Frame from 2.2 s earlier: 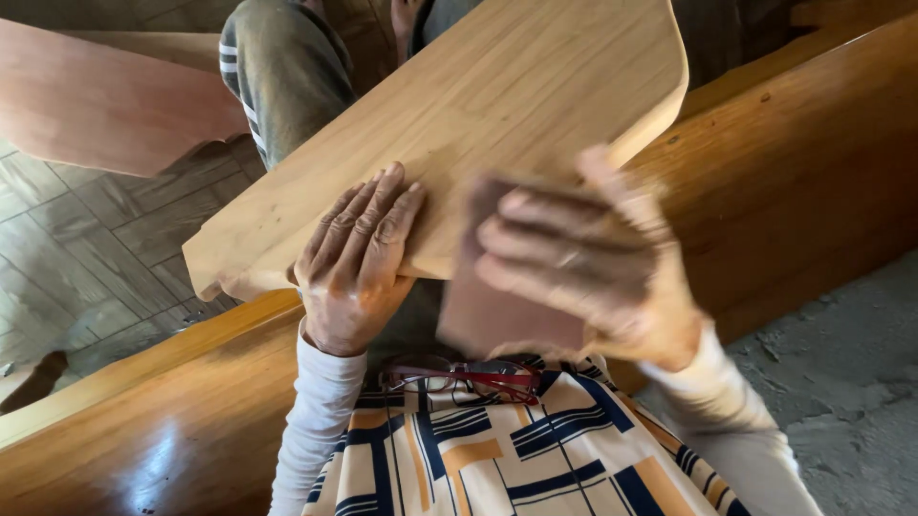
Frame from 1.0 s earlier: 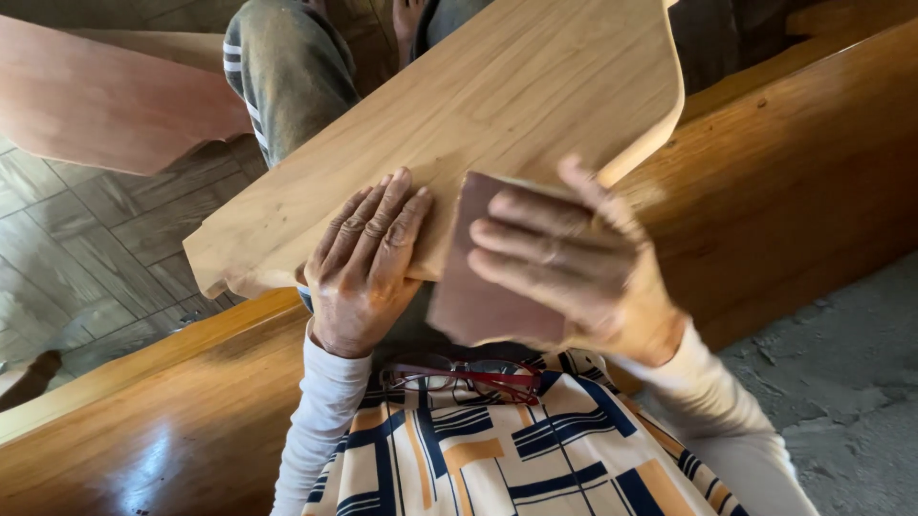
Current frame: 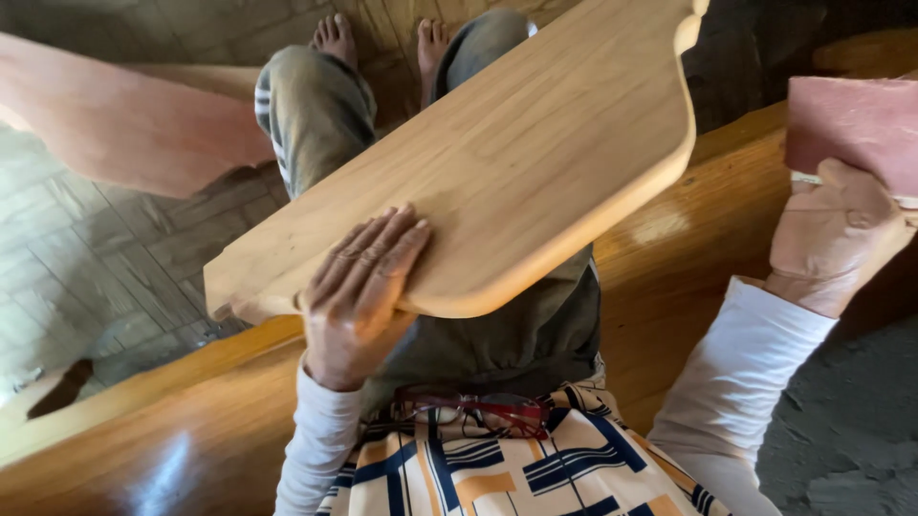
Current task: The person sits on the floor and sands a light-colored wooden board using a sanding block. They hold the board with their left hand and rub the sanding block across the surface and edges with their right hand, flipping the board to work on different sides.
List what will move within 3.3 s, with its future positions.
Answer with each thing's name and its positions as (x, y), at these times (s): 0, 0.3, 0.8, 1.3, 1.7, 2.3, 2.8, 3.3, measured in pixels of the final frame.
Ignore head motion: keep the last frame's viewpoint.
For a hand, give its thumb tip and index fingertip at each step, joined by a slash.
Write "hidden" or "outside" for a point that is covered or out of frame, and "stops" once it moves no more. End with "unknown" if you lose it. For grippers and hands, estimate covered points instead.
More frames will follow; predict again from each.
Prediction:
light shaped wooden board: (485, 175) (449, 92) (422, 99) (448, 68) (493, 51) (434, 70) (412, 85) (399, 64)
reddish sandpaper piece: (858, 132) (851, 114) (814, 97) (812, 107) (739, 77) (339, 111) (510, 18) outside
left hand: (414, 251)/(422, 225) (381, 182)/(329, 153) (373, 179)/(320, 133) (424, 114)/(344, 82) (466, 20)/(374, 57) (355, 144)/(296, 121) (381, 140)/(304, 121) (365, 135)/(284, 117)
right hand: (828, 170)/(880, 188) (856, 174)/(860, 157) (801, 139)/(804, 135) (760, 143)/(769, 137) (703, 90)/(730, 23) (365, 133)/(355, 57) (458, 64)/outside (563, 15)/outside

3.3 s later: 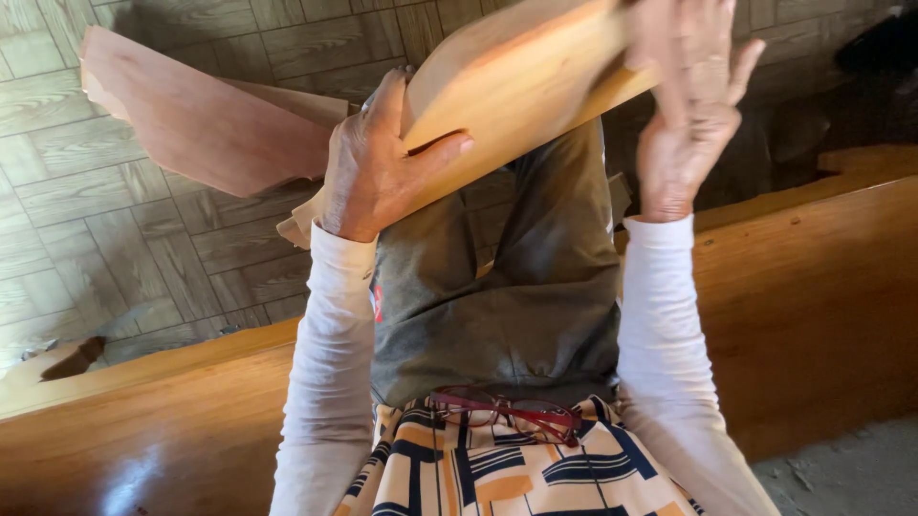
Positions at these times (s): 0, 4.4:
reddish sandpaper piece: (660, 43) (600, 50)
right hand: (632, 74)/(684, 15) (617, 84)/(637, 30)

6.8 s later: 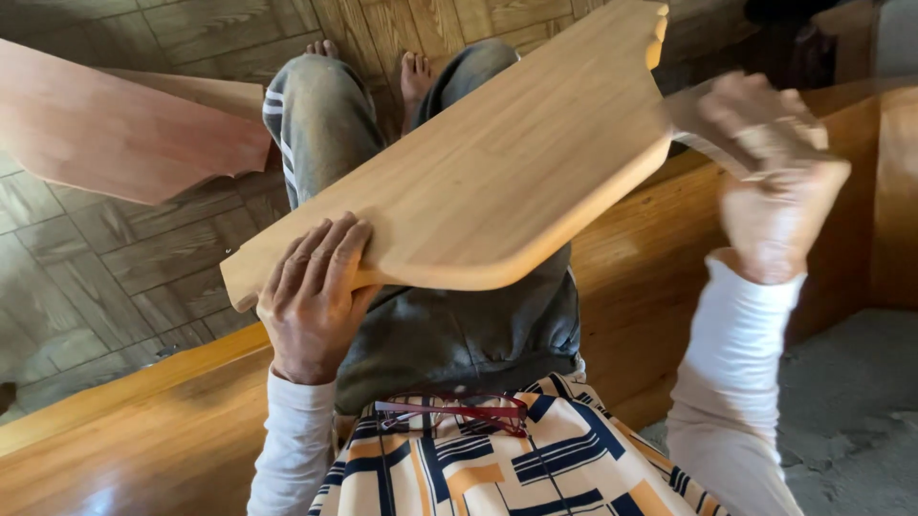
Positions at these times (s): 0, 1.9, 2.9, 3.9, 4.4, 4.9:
light shaped wooden board: (480, 172) (467, 139) (470, 116) (457, 82) (451, 101) (479, 99)
reddish sandpaper piece: (724, 126) (642, 83) (702, 48) (398, 143) (487, 26) (600, 44)
left hand: (382, 263)/(361, 225) (363, 225)/(333, 197) (394, 219)/(346, 210) (388, 229)/(332, 258) (388, 236)/(338, 265) (408, 252)/(360, 260)
right hand: (700, 125)/(718, 100) (698, 82)/(659, 30) (677, 68)/(707, 21) (471, 91)/(437, 65) (579, 64)/(548, 11) (567, 80)/(586, 48)

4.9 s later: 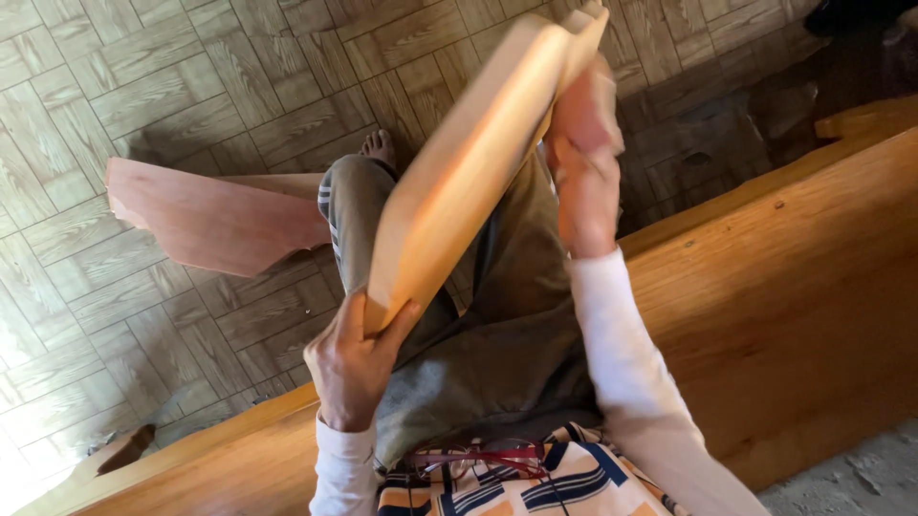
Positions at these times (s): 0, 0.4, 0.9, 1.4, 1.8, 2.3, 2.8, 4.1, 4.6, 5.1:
light shaped wooden board: (466, 172) (485, 179) (525, 200) (555, 143) (490, 96) (413, 124) (355, 134) (424, 146) (436, 128) (437, 127)
reddish sandpaper piece: (581, 107) (520, 217) hidden hidden hidden hidden hidden (569, 61) (540, 90) (527, 91)
left hand: (414, 304)/(375, 313) (433, 308)/(406, 259) (478, 356)/(475, 319) (523, 361)/(512, 322) (628, 412)/(698, 303) (684, 329)/(578, 223) (473, 238)/(410, 181) (433, 158)/(394, 112) (442, 147)/(388, 117) (439, 147)/(386, 115)
right hand: (557, 141)/(568, 113) (515, 221)/(495, 217) (527, 181)/(498, 180) (588, 148)/(562, 136) (579, 146)/(552, 129) (514, 165)/(487, 148) (488, 153)/(458, 136) (564, 44)/(557, 68) (523, 129)/(571, 68) (526, 124)/(550, 66)

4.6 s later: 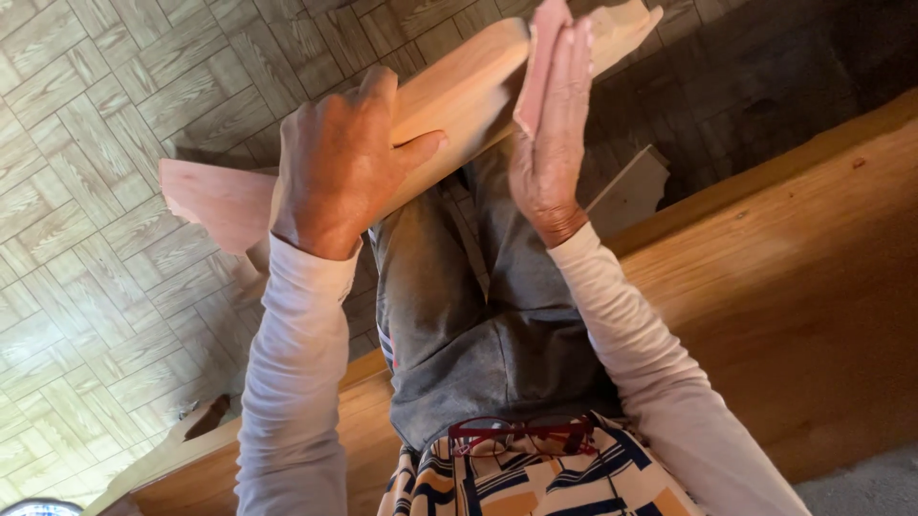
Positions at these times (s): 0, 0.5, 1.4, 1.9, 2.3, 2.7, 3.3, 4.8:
light shaped wooden board: (430, 122) (431, 120) (420, 129) (422, 133) (415, 133) (420, 127) (410, 127) (425, 148)
reddish sandpaper piece: (539, 69) (525, 71) (528, 57) (541, 51) (479, 74) (444, 82) (511, 64) (475, 131)
left hand: (439, 140)/(377, 116) (436, 141)/(375, 114) (435, 137)/(373, 116) (434, 149)/(381, 120) (437, 152)/(377, 127) (423, 142)/(368, 113) (393, 145)/(325, 114) (415, 187)/(354, 159)
right hand: (522, 116)/(575, 39) (526, 108)/(549, 40) (524, 80)/(525, 29) (536, 58)/(525, 22) (504, 108)/(464, 59) (473, 112)/(443, 61) (512, 89)/(523, 39) (467, 157)/(453, 130)

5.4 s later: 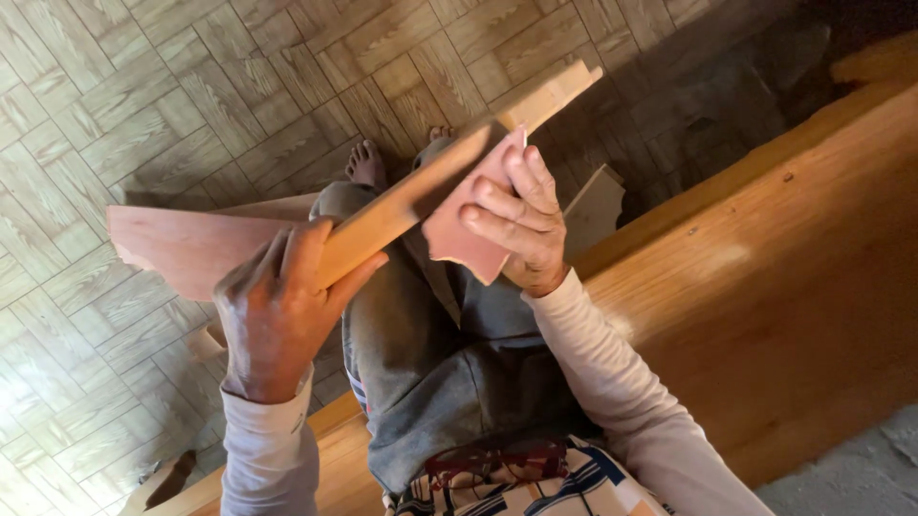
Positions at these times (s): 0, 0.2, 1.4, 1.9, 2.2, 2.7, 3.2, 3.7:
light shaped wooden board: (399, 212) (394, 199) (397, 240) (379, 258) (373, 262) (362, 271) (356, 286) (365, 288)
reddish sandpaper piece: (476, 208) (516, 153) (647, 176) (558, 224) (509, 311) (525, 279) (512, 270) (537, 256)
left hand: (379, 249)/(330, 230) (372, 243)/(321, 225) (378, 328)/(362, 299) (360, 320)/(360, 322) (360, 321)/(360, 321) (372, 328)/(371, 330) (378, 342)/(379, 345) (393, 351)/(393, 354)
right hand: (489, 233)/(464, 213) (524, 186)/(528, 149) (644, 197)/(634, 156) (543, 233)/(537, 214) (503, 355)/(495, 309) (514, 316)/(501, 275) (506, 298)/(492, 272) (532, 290)/(521, 266)

